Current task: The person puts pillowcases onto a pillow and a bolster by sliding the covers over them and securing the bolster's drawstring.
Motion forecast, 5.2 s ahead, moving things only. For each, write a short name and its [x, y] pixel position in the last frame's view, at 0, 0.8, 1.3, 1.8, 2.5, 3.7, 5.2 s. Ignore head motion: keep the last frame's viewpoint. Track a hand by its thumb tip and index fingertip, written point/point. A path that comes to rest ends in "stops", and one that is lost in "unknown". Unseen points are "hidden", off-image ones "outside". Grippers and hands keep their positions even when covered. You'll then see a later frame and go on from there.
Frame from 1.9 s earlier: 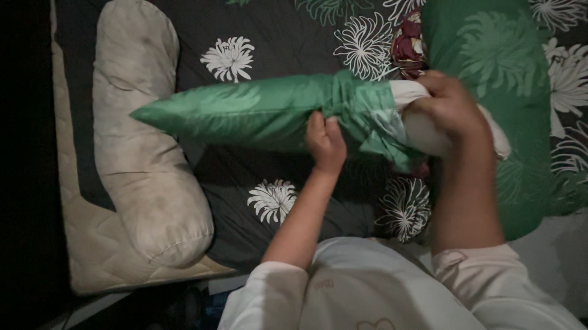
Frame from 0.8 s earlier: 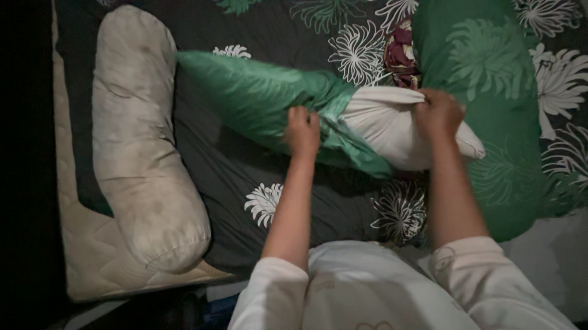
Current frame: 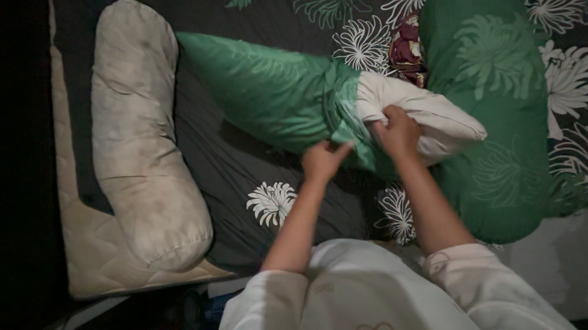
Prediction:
green pillowcase: [285, 99] [274, 126] [291, 132] [289, 128] [291, 116] [305, 109] [293, 132]
white pillow: [386, 110] [384, 127] [386, 138] [379, 134] [390, 121] [401, 130] [390, 139]
left hand: [349, 147]/[329, 152] [328, 140]/[323, 132] [319, 141]/[308, 139] [293, 138]/[286, 137] [333, 182]/[315, 171] [320, 134]/[312, 137] [327, 132]/[318, 127]
right hand: [377, 121]/[384, 114] [369, 117]/[371, 108] [375, 112]/[380, 109] [385, 118]/[394, 111] [371, 134]/[368, 137] [421, 113]/[417, 111] [368, 123]/[384, 113]

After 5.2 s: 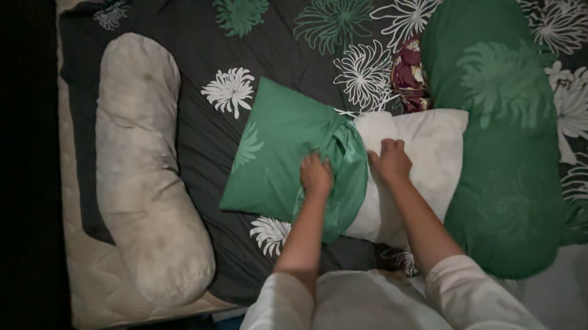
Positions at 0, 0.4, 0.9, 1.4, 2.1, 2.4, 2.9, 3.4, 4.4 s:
green pillowcase: [294, 160] [295, 167] [288, 158] [284, 151] [271, 117] [270, 114] [288, 123] [287, 118] [288, 128]
white pillow: [390, 170] [400, 177] [392, 176] [382, 158] [401, 110] [402, 110] [412, 113] stops
left hand: [328, 161]/[318, 156] [337, 148]/[328, 139] [305, 135]/[305, 136] [307, 146]/[306, 141] [292, 115]/[290, 104] [299, 96]/[291, 94] [240, 103]/[239, 108] [323, 95]/[318, 92] [268, 95]/[263, 99]
right hand: [368, 154]/[384, 143] [361, 148]/[382, 140] [386, 147]/[393, 148] [353, 121]/[364, 110] [356, 92]/[366, 84] [358, 96]/[365, 92] [381, 96]/[390, 90] [382, 97]/[390, 91] [382, 103]/[392, 97]

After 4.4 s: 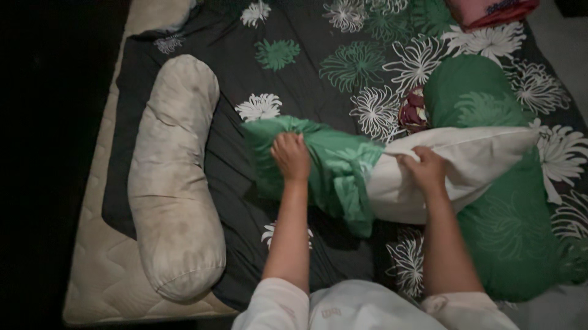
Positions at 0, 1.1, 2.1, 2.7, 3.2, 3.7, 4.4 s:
green pillowcase: [314, 167] [299, 177] [300, 205] [299, 177] [295, 186] stops
white pillow: [430, 171] [421, 185] [421, 216] [388, 194] [381, 204] [378, 209] [380, 209]
left hand: [302, 136]/[296, 139] [326, 146]/[322, 148] [326, 165]/[321, 171] [314, 193]/[309, 198] [321, 195]/[308, 191] [317, 192]/[314, 194] [281, 180]/[276, 180]
right hand: [402, 158]/[412, 153] [380, 172]/[391, 170] [377, 174]/[385, 179] [365, 203]/[368, 208] [344, 195]/[371, 179] [338, 202]/[344, 202] [353, 213]/[357, 215]

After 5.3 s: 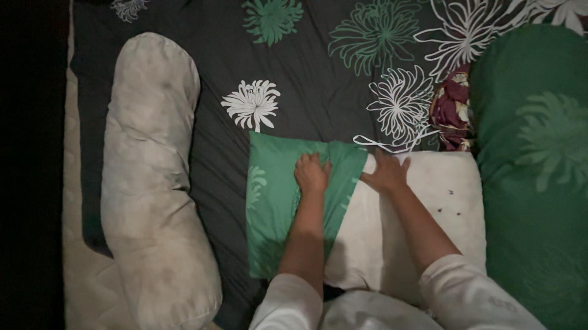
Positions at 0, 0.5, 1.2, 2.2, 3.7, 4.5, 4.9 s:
green pillowcase: [296, 197] [296, 186] [300, 148] [286, 157] [299, 165] [303, 164] [297, 164]
white pillow: [400, 218] [402, 205] [413, 177] [401, 183] [421, 178] stops
left hand: [328, 164]/[317, 155] [331, 151]/[321, 139] [330, 131]/[324, 131] [295, 121]/[292, 113] [310, 145]/[298, 130] [254, 131]/[251, 136] [274, 131]/[264, 126]
right hand: [357, 175]/[378, 150] [364, 169]/[368, 158] [378, 161]/[382, 142] [380, 184]/[394, 159] [364, 142]/[380, 154] [375, 137]/[384, 150] [373, 139]/[383, 150]

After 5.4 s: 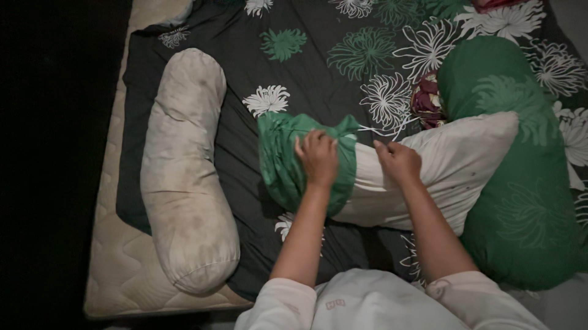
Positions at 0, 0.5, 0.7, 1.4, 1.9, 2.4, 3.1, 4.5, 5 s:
green pillowcase: [306, 160] [297, 159] [300, 151] [302, 151] [302, 150] [315, 148] [319, 154] [330, 177] [325, 178]
white pillow: [418, 174] [408, 174] [405, 172] [401, 164] [399, 161] [414, 163] [436, 168] [457, 190] [456, 190]
left hand: [336, 143]/[331, 141] [302, 137]/[295, 135] [298, 155]/[273, 151] [309, 191]/[300, 191] [297, 186]/[296, 188] [282, 165]/[281, 165] [277, 157]/[275, 156] [337, 171]/[329, 159] [324, 164]/[319, 162]
right hand: [377, 144]/[386, 157] [379, 142]/[388, 155] [381, 143]/[388, 148] [360, 190]/[367, 166] [353, 199]/[354, 173] [394, 161]/[395, 157] [412, 139]/[411, 139] [376, 168]/[384, 149] [382, 159]/[396, 163]

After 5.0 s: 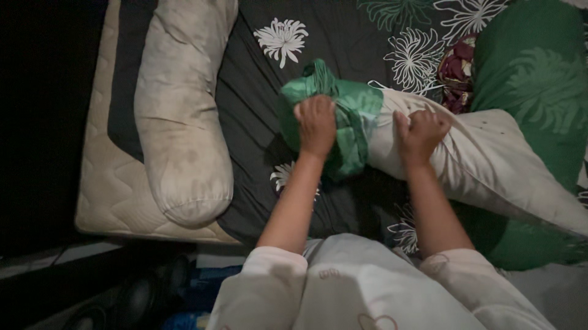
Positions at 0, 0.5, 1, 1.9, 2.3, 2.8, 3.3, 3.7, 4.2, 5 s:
green pillowcase: [333, 121] [318, 109] [311, 101] [320, 113] [333, 107] [319, 108] [314, 97] [298, 116] [312, 121] [286, 108]
white pillow: [464, 160] [446, 157] [438, 157] [444, 162] [458, 171] [457, 172] [465, 122] [434, 128] [445, 135] [431, 130]
left hand: [335, 106]/[330, 101] [301, 80]/[295, 84] [307, 89]/[297, 81] [281, 72]/[280, 75] [227, 79]/[227, 85] [330, 97]/[313, 109] [325, 94]/[320, 108] [289, 89]/[294, 98] [234, 88]/[243, 96] [296, 94]/[292, 98]
right hand: [397, 115]/[410, 123] [400, 104]/[411, 118] [322, 121]/[339, 108] [366, 105]/[375, 108] [406, 102]/[413, 107] [392, 110]/[399, 113] [383, 55]/[393, 57] [328, 111]/[342, 93] [380, 101]/[385, 102] [363, 108]/[378, 94]

